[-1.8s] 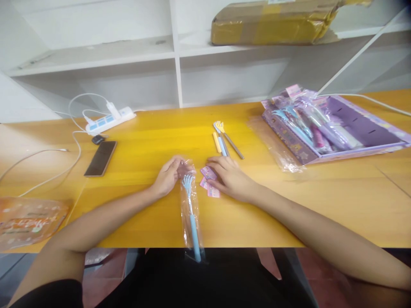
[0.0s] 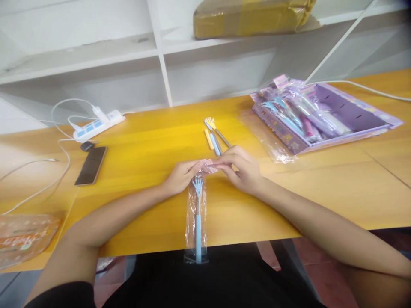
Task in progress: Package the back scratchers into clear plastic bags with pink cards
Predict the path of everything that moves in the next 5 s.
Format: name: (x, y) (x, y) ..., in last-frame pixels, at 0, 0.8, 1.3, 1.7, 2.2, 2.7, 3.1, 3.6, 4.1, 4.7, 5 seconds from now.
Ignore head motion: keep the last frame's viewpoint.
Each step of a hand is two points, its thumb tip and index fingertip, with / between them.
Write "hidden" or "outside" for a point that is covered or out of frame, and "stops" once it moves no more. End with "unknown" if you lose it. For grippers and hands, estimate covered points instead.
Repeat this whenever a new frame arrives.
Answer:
pink card: (207, 166) (207, 166) (206, 165) (208, 160) (212, 159) (203, 164) (206, 163) (209, 158) (207, 159) (203, 163) (200, 165)
left hand: (204, 163)/(212, 171) (205, 165)/(213, 163) (208, 172)/(211, 172) (203, 164)/(206, 167) (194, 158)/(199, 156) (200, 159)/(197, 158) (198, 160)/(197, 156) (201, 164)/(197, 159) (199, 161)/(196, 158) (197, 157)/(197, 158) (196, 158)/(196, 159)
right hand: (218, 166)/(214, 164) (213, 170)/(208, 168) (211, 171)/(209, 167) (208, 166)/(209, 156) (214, 161)/(209, 157) (208, 176)/(200, 173) (208, 166)/(205, 167) (212, 161)/(210, 162) (213, 164)/(202, 151) (210, 166)/(203, 160) (210, 170)/(198, 163)

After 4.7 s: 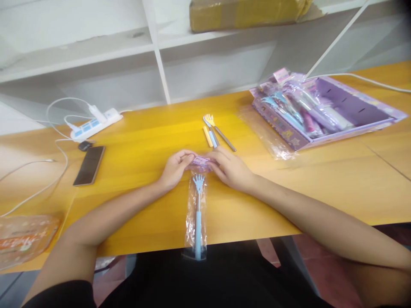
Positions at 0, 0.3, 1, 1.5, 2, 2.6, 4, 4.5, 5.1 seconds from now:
blue back scratcher in clear bag: (198, 210) (198, 210) (196, 211) (199, 211) (199, 213) (198, 213) (202, 210) (208, 158) (267, 127)
pink card: (201, 162) (199, 164) (194, 167) (202, 165) (199, 165) (201, 164) (206, 163) (174, 134) hidden
left hand: (195, 156)/(195, 157) (194, 156)/(195, 158) (194, 154)/(191, 156) (200, 161)/(197, 159) (205, 171)/(204, 166) (202, 165)/(205, 164) (205, 183)/(207, 163) (182, 146)/(180, 142) (184, 150)/(189, 149)
right hand: (209, 164)/(201, 159) (208, 168)/(197, 162) (206, 172)/(196, 164) (214, 165)/(200, 158) (214, 173)/(199, 174) (216, 172)/(201, 175) (220, 166)/(218, 169) (211, 164)/(209, 166) unknown

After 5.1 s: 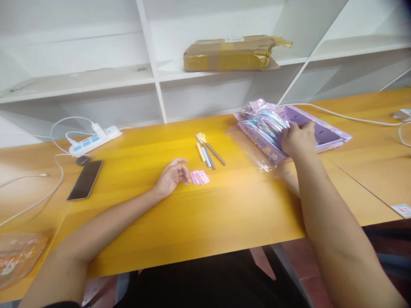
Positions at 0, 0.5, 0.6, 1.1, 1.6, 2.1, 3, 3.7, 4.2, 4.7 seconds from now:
blue back scratcher in clear bag: (251, 145) (284, 127) stops
yellow back scratcher with telescopic metal shaft: (208, 145) (208, 145) (210, 145) (219, 142) (238, 127) (255, 158) (243, 160) (243, 164) (240, 169) (230, 174)
yellow handle grip: (200, 152) (200, 152) (200, 152) (203, 154) (191, 148) (198, 178) (200, 179) (196, 178) (194, 181) (193, 182)
left hand: (182, 164)/(186, 163) (188, 172)/(190, 171) (191, 175)/(194, 172) (200, 152)/(197, 156) (189, 147)/(186, 143) (191, 178)/(193, 180) (199, 183)/(206, 174) (200, 182)/(205, 176) (199, 184)/(202, 181) (199, 185)/(202, 182)

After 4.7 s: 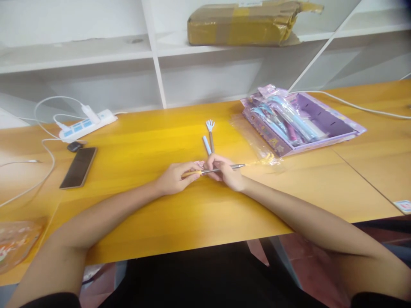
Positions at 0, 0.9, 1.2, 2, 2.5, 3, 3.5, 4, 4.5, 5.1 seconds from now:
yellow back scratcher with telescopic metal shaft: (236, 167) (230, 154) (223, 158) (217, 157) (200, 157) (198, 138) (213, 108) (221, 116) (211, 147) (202, 159)
yellow handle grip: (193, 173) (192, 166) (189, 167) (191, 164) hidden hidden hidden (119, 121) (183, 150) (180, 157)
left hand: (198, 175)/(202, 172) (198, 167)/(199, 167) (199, 168)/(198, 168) (198, 166)/(198, 167) (188, 163)/(180, 168) (161, 140)/(155, 144) (115, 119)/(115, 124) (121, 122)/(121, 124) (178, 152)/(171, 155) (178, 158)/(175, 160)
right hand: (213, 160)/(211, 170) (243, 136)/(230, 153) (235, 143)/(221, 158) (227, 145)/(208, 155) (210, 159)/(205, 152) (224, 139)/(217, 143) (301, 95)/(291, 109) (311, 105)/(301, 109) (227, 141)/(222, 142) (210, 161)/(204, 160)

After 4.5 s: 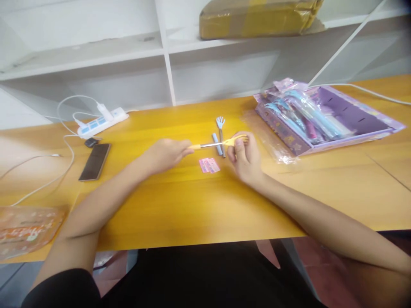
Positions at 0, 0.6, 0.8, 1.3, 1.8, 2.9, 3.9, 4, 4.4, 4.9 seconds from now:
yellow back scratcher with telescopic metal shaft: (222, 144) (212, 156) (212, 158) (205, 142) (205, 114) (222, 110) (214, 149) (212, 149) (209, 155) (207, 160)
yellow handle grip: (193, 147) (189, 154) (190, 156) hidden hidden (120, 116) (191, 149) hidden hidden hidden
left hand: (188, 149)/(181, 152) (187, 154)/(185, 156) (190, 159)/(186, 160) (168, 137)/(167, 142) (113, 110)/(115, 117) (125, 118)/(126, 123) (193, 151)/(184, 151) (193, 151)/(184, 151) (189, 157)/(186, 159) (195, 164)/(188, 164)
right hand: (239, 138)/(233, 139) (220, 159)/(214, 157) (219, 162)/(211, 160) (227, 148)/(221, 146) (286, 118)/(275, 115) (313, 113)/(301, 112) (225, 151)/(220, 151) (224, 153)/(220, 151) (223, 157)/(217, 156) (214, 163)/(211, 161)

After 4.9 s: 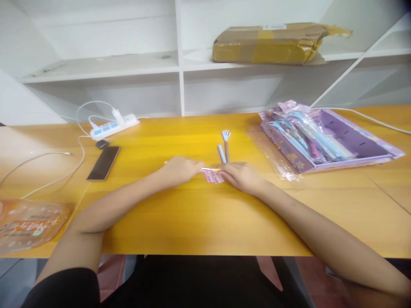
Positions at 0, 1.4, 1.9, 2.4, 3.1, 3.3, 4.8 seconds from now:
yellow back scratcher with telescopic metal shaft: (212, 169) (219, 126) (220, 126) (221, 134) (213, 164) stops
yellow handle grip: hidden (136, 126) (135, 125) (155, 133) hidden hidden hidden
left hand: (200, 172)/(193, 172) (143, 128)/(137, 131) (141, 125)/(132, 130) (164, 136)/(153, 140) (200, 165)/(192, 166) (199, 164)/(193, 165) (199, 163)/(195, 163)

